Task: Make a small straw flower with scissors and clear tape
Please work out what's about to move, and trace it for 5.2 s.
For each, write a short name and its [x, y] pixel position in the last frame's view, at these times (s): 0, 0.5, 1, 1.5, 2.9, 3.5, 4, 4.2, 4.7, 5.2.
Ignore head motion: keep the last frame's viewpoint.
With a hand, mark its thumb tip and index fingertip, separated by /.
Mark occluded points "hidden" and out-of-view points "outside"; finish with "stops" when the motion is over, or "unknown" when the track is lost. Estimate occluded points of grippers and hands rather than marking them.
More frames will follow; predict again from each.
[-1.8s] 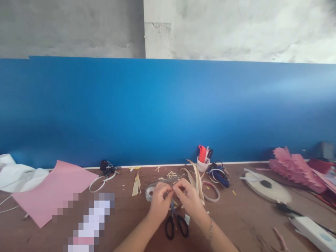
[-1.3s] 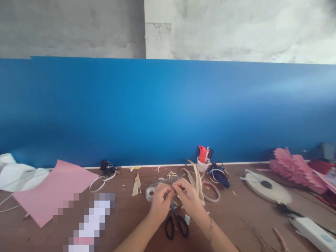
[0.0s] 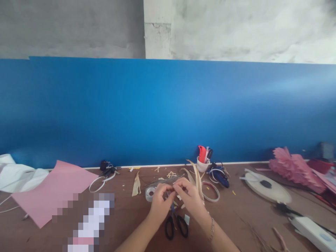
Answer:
small straw petal cluster: [174, 189] [174, 188] [173, 188] [174, 188] [169, 184] [169, 185] [168, 185] [171, 186] stops
left hand: [174, 191]/[175, 193] [174, 190]/[174, 196] [173, 190]/[174, 196] [174, 190]/[174, 196] [168, 184]/[169, 186] [168, 186]/[168, 188] [167, 185]/[166, 187] [169, 187]/[168, 189] [169, 188]/[171, 188] [173, 188]/[174, 192]
right hand: [175, 184]/[176, 192] [177, 185]/[177, 192] [176, 185]/[174, 187] [178, 183]/[178, 189] [179, 200]/[175, 202] [181, 189]/[178, 193] [177, 191]/[174, 181] [175, 188]/[175, 191] stops

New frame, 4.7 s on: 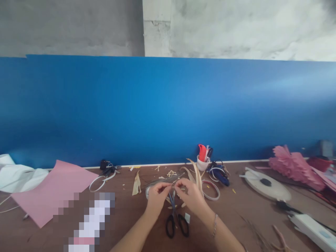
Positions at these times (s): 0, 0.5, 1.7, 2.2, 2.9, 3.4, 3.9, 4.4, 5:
left hand: [169, 187]/[171, 186] [173, 187]/[175, 191] [172, 191]/[176, 189] [172, 192]/[177, 189] [172, 192]/[175, 195] [168, 186]/[171, 187] [173, 187]/[172, 195] [174, 190]/[173, 197] [174, 189]/[173, 187]
right hand: [178, 187]/[176, 190] [178, 186]/[176, 190] [178, 188]/[177, 192] [179, 188]/[177, 192] [179, 188]/[177, 194] [183, 183]/[181, 183] [172, 188]/[171, 187] [172, 192]/[172, 191] [174, 187]/[175, 188]

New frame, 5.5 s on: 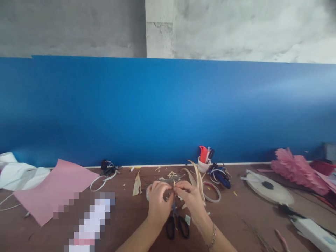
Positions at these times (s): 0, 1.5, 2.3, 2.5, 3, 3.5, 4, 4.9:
small straw petal cluster: [174, 185] [176, 192] [176, 193] [176, 192] [177, 194] [173, 194] [167, 181] [161, 183]
left hand: [172, 192]/[172, 192] [176, 196]/[176, 198] [176, 196]/[176, 197] [176, 195]/[175, 197] [176, 197]/[176, 202] [172, 194]/[174, 198] [167, 186]/[168, 189] [163, 187]/[164, 189]
right hand: [173, 187]/[174, 190] [179, 191]/[178, 195] [179, 193]/[178, 196] [180, 192]/[177, 194] [180, 193]/[181, 199] [182, 183]/[179, 187] [180, 196]/[175, 194] [183, 188]/[181, 191]

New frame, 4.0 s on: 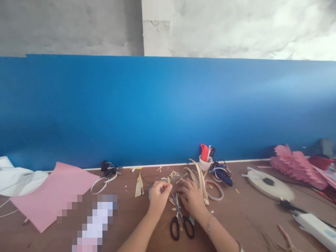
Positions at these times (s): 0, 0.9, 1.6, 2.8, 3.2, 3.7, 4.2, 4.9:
small straw petal cluster: [169, 181] [163, 183] [161, 183] [171, 184] [174, 191] [178, 199] [179, 199] [174, 187]
left hand: [170, 186]/[171, 189] [165, 187]/[167, 189] [165, 187]/[164, 192] [171, 190]/[173, 192] [172, 194]/[173, 196] [175, 199]/[178, 204] [175, 199]/[180, 204] [175, 193]/[175, 197]
right hand: [183, 196]/[178, 193] [186, 188]/[184, 191] [174, 181]/[174, 182] [173, 184]/[172, 188] [179, 190]/[175, 192] [183, 202]/[180, 205] [182, 199]/[184, 202] [176, 188]/[176, 190]

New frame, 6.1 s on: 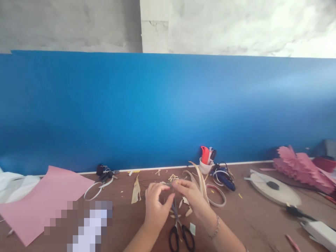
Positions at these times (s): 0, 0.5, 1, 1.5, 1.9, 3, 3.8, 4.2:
left hand: [170, 193]/[169, 191] [167, 193]/[171, 194] [166, 192]/[170, 195] [167, 193]/[170, 196] [167, 194]/[169, 200] [166, 190]/[168, 194] stops
right hand: [173, 184]/[175, 191] [170, 186]/[173, 194] [178, 191]/[173, 185] [176, 190]/[174, 193] [174, 191]/[174, 198] [180, 186]/[173, 182] [175, 187]/[174, 191] [187, 187]/[183, 188]

